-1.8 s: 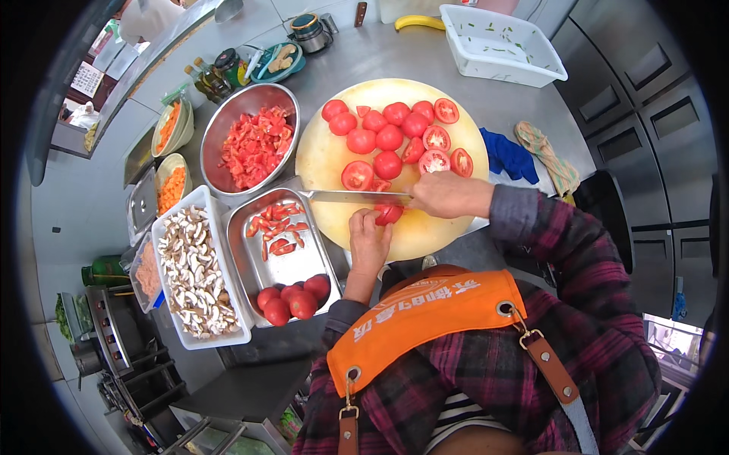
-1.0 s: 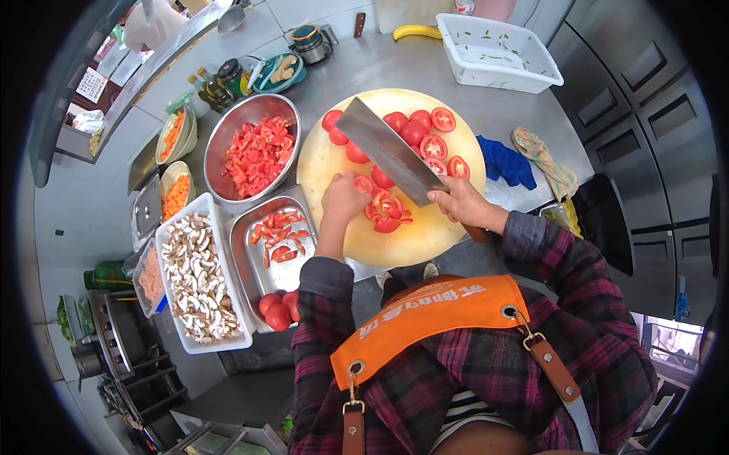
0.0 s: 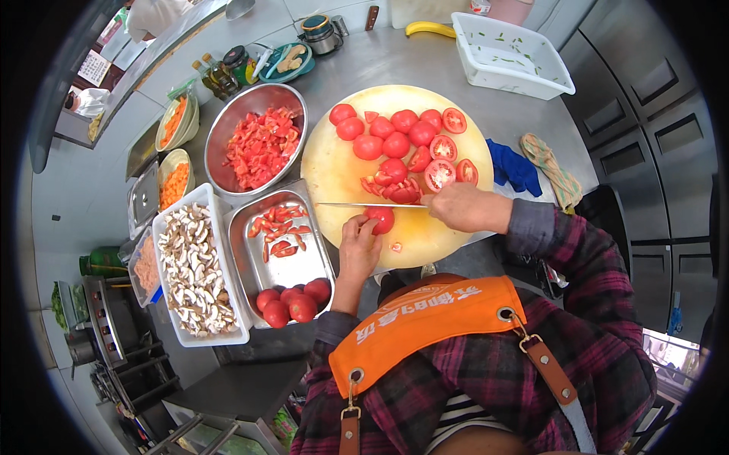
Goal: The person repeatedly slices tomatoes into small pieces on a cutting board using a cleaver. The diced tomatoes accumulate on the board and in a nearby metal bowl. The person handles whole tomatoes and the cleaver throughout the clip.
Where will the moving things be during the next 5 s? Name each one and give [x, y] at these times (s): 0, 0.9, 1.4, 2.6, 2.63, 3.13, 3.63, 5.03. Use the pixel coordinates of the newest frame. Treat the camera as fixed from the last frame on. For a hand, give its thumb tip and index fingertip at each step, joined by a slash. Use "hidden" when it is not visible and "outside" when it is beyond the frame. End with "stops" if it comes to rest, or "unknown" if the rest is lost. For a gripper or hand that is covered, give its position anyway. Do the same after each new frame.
cleaver with wooden handle: [370, 206] [361, 217] [382, 190] [417, 133] [421, 133] [428, 129] [393, 242] [364, 216]
red tomato half: [393, 171] [393, 171] [393, 171] [394, 153] [395, 153] [393, 166] [286, 203] [380, 222]
left hand: [378, 238]/[375, 220] [377, 237]/[375, 227] [387, 225]/[381, 209] [405, 178]/[387, 157] [405, 178]/[386, 158] [402, 176]/[380, 161] [281, 207]/[279, 197] [380, 237]/[375, 228]
right hand: [439, 213]/[433, 207] [416, 228]/[416, 222] [441, 206]/[440, 199] [457, 189]/[455, 180] [458, 188]/[457, 179] [460, 186]/[462, 166] [443, 238]/[441, 234] [425, 228]/[427, 222]

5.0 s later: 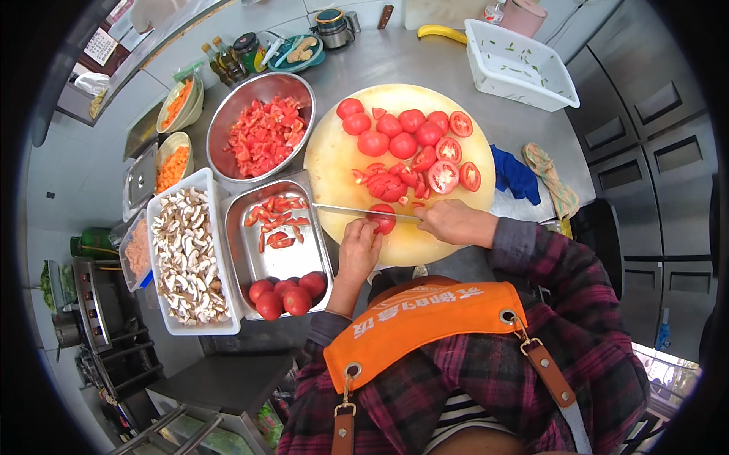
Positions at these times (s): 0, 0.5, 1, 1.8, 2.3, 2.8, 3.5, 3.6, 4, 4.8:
cleaver with wooden handle: [364, 212] [372, 206] [384, 200] [382, 172] [446, 114] [393, 180] [363, 222] [373, 225] [373, 203] [371, 214]
red tomato half: [382, 218] [383, 226] [393, 219] [399, 207] [406, 204] [406, 204] hidden hidden hidden hidden
red tomato half: [424, 159] [424, 159] [424, 159] [424, 159] [427, 152] [386, 233] stops
left hand: [378, 235]/[375, 225] [375, 236]/[374, 223] [396, 227]/[382, 210] [385, 214]/[381, 199] [420, 163]/[422, 146] [373, 228]/[370, 215] [382, 242]/[376, 232] [382, 243]/[377, 234] [379, 245]/[382, 226] [387, 242]/[377, 228]
right hand: [425, 228]/[428, 222] [428, 225]/[428, 216] [432, 219]/[432, 214] [432, 206]/[429, 196] [478, 174]/[479, 175] [445, 209]/[443, 200] [431, 236]/[429, 228] [432, 238]/[429, 230] [430, 228]/[428, 216] [430, 229]/[430, 221]

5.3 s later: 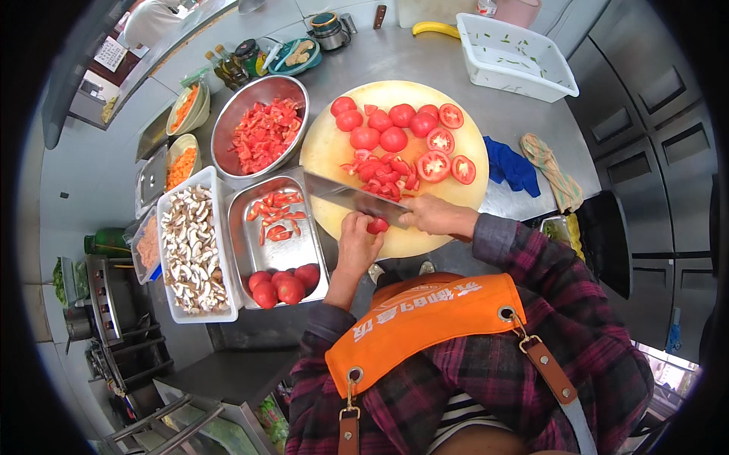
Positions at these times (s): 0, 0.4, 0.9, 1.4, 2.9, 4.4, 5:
cleaver with wooden handle: [355, 199] [379, 161] [433, 236] [418, 218] [360, 169] [421, 149] [363, 189]
red tomato half: [393, 139] [393, 139] [393, 139] [393, 139] hidden [394, 194] [385, 196]
pile of diced tomato: [384, 175] [384, 175] [389, 187] [390, 188] [346, 144] hidden hidden
left hand: [379, 233]/[370, 220] [369, 217]/[361, 198] [375, 209]/[373, 152] [382, 222]/[393, 165] [360, 165]/[349, 138] [392, 207]/[391, 182] [383, 214]/[382, 201]
right hand: [401, 217]/[401, 210] [430, 201]/[435, 190] [419, 276]/[418, 275] [396, 254]/[396, 253] [346, 216]/[349, 213] [459, 194]/[455, 187] [430, 206]/[425, 203]

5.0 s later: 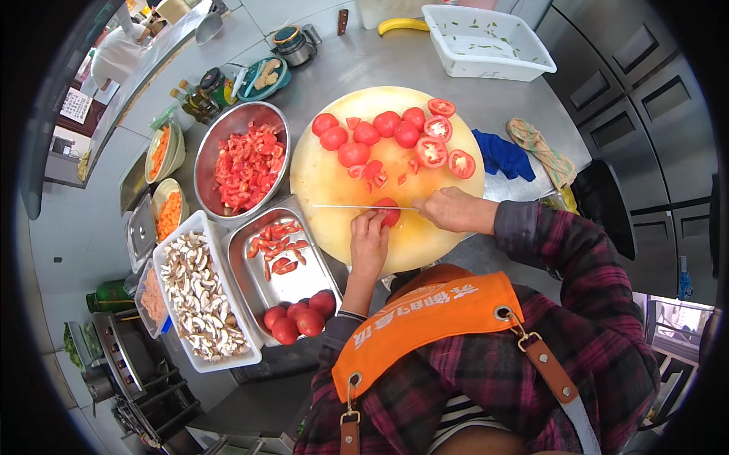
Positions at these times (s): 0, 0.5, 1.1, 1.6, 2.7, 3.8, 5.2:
cleaver with wooden handle: [362, 207] [359, 209] [374, 204] [366, 205] [353, 198] [383, 197] [358, 181]
red tomato half: [353, 155] [353, 155] [353, 155] [353, 155] [353, 155] [334, 205] [379, 212]
left hand: [385, 227]/[383, 215] [380, 229]/[381, 218] [393, 226]/[384, 215] [393, 228]/[386, 221] [394, 224]/[390, 210] [338, 217]/[320, 198] [372, 223]/[371, 207]
right hand: [432, 213]/[427, 210] [420, 219]/[414, 208] [432, 220]/[427, 213] [417, 222]/[415, 213] [414, 190]/[411, 188] [428, 222]/[423, 218] [425, 204]/[418, 197]

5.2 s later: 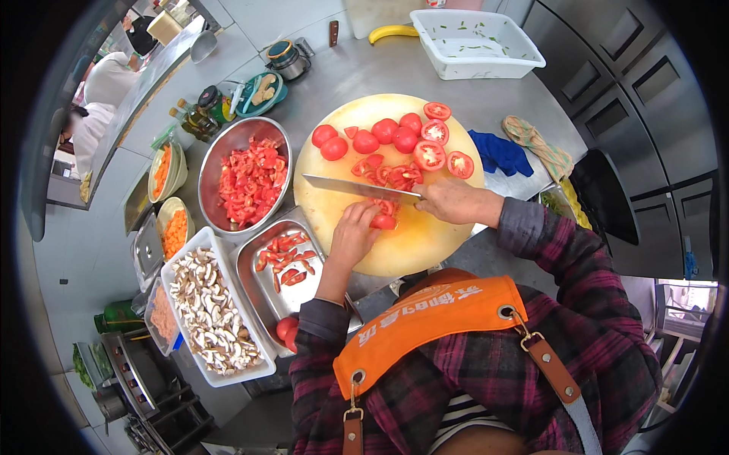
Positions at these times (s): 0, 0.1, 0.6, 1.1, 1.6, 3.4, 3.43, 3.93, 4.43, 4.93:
cleaver with wooden handle: [361, 189] [369, 189] [374, 152] [373, 194] [368, 202] [407, 150] [406, 158] [401, 205] [405, 182] [350, 207]
red tomato half: [334, 148] [334, 148] [334, 148] [334, 148] [334, 148] [339, 146] [339, 144] [341, 194] [368, 211] [377, 212]
red tomato half: [323, 135] [323, 135] [323, 135] [323, 135] [323, 135] [326, 132] [327, 131] [324, 185] [346, 211] [355, 214]
left hand: [377, 229]/[375, 214] [382, 227]/[379, 212] [389, 193]/[380, 179] [383, 217]/[371, 206] [392, 238]/[385, 221] [345, 156]/[337, 141] [345, 153]/[337, 136] [348, 195]/[335, 180] [374, 221]/[354, 202] [379, 225]/[366, 211]
right hand: [427, 207]/[420, 201] [433, 203]/[426, 196] [430, 183]/[430, 174] [433, 202]/[429, 199] [429, 208]/[425, 206] [436, 203]/[430, 191] [440, 205]/[434, 195] [450, 208]/[443, 201] [451, 197]/[449, 193] [415, 208]/[409, 204]

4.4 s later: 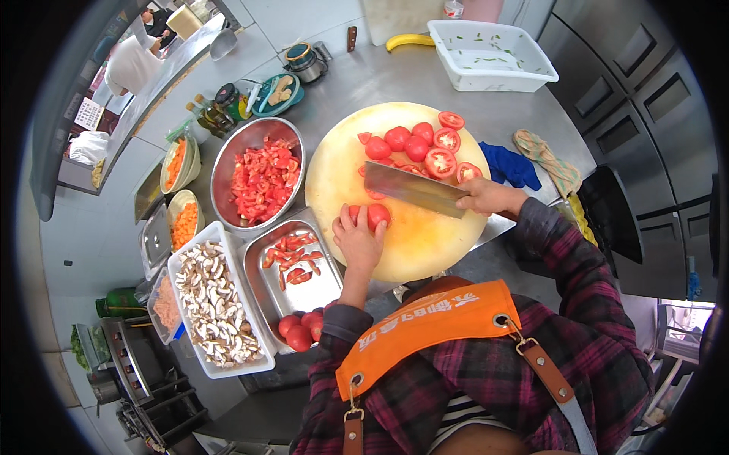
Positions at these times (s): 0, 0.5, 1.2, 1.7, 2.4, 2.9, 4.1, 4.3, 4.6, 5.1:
cleaver with wooden handle: [415, 190] [359, 211] [358, 215] [352, 214] [387, 198] [379, 204] [369, 212] [373, 215] [372, 217] [388, 230]
red tomato half: [377, 216] [386, 218] [389, 217] [392, 224] [404, 215] [407, 219] [410, 231] stops
red tomato half: [355, 215] [364, 219] [364, 217] [366, 217] [387, 216] [390, 222] [388, 230] stops
left hand: [382, 226]/[363, 207] [386, 230]/[374, 216] [385, 237]/[376, 222] [394, 238]/[385, 225] [401, 229]/[386, 207] [402, 229]/[390, 214] [392, 240]/[384, 229] [392, 239]/[386, 232] [393, 238]/[390, 234] [413, 252]/[414, 241]
right hand: [458, 207]/[457, 203] [423, 216]/[418, 212] [413, 219]/[414, 215] [401, 224]/[402, 216] [443, 214]/[439, 207] [436, 222]/[431, 217] [421, 229]/[422, 224] [428, 226]/[429, 221] [417, 233]/[422, 231] [453, 218]/[449, 212]

